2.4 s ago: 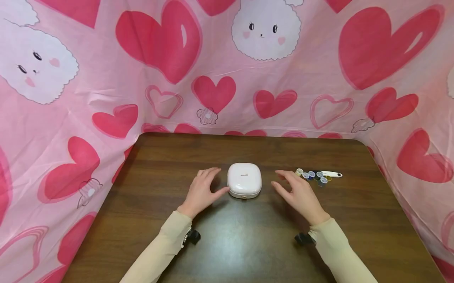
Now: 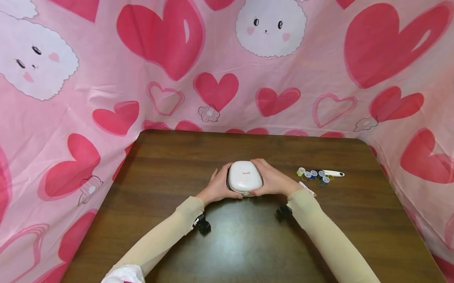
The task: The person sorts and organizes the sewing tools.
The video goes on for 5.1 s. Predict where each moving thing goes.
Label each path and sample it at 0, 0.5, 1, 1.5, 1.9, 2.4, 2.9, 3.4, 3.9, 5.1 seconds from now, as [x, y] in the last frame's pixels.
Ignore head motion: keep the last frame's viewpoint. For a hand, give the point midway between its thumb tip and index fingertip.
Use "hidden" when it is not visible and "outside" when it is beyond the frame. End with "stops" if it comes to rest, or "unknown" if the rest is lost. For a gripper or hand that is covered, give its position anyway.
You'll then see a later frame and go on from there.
right hand: [250, 178] [251, 175] [254, 166] [257, 160] [259, 156] [263, 150] [263, 148] [263, 150] [263, 156] [246, 186]

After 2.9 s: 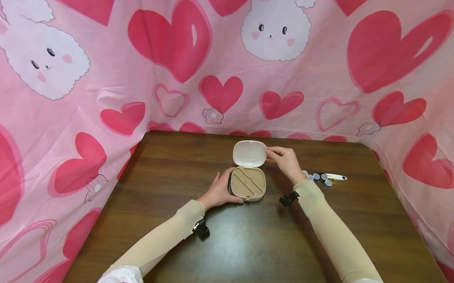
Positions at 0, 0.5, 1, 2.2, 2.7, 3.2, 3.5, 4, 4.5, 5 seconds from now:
tan insert tray: [248, 182] [248, 182] [248, 182] [245, 182] [245, 182] [245, 180] [250, 179] [265, 177] [278, 172] [282, 167]
right hand: [266, 150] [266, 152] [266, 158] [249, 187] [249, 186] [250, 185] [254, 183] [269, 181] [282, 175] [287, 170]

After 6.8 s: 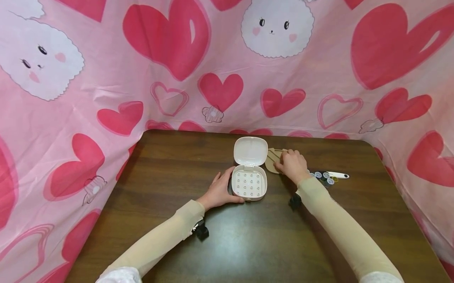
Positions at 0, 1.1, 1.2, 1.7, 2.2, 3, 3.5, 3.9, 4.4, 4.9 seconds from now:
right hand: [281, 163] [290, 163] [292, 165] [305, 172] [316, 179] [333, 182] [336, 185] [333, 184] stops

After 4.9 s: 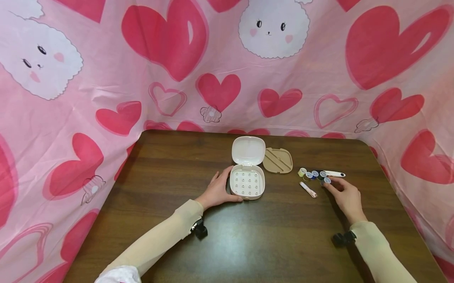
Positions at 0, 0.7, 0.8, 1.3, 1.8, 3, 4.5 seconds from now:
dark gray thread spool: [326, 182] [327, 182] [327, 182] [322, 182] [313, 181] [288, 181] [260, 181]
right hand: [329, 182] [330, 183] [330, 182] [325, 183] [317, 181] [290, 181] [262, 182]

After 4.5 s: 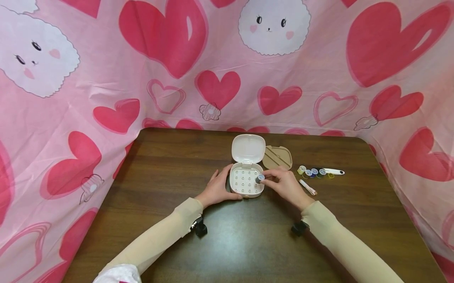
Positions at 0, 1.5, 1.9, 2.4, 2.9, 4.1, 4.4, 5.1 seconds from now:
dark gray thread spool: [260, 179] [239, 186] stops
right hand: [262, 180] [240, 188] [238, 190] [237, 191] [237, 192] [237, 191] [237, 191] [239, 187]

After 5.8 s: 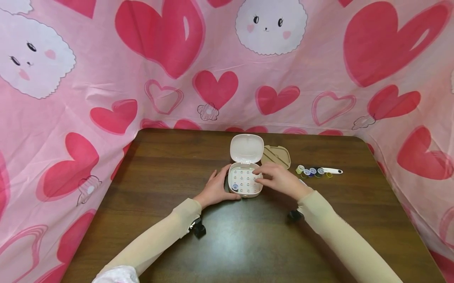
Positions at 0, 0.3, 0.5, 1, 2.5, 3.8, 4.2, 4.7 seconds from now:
right hand: [255, 179] [261, 178] [266, 179] [286, 184] [324, 176] stops

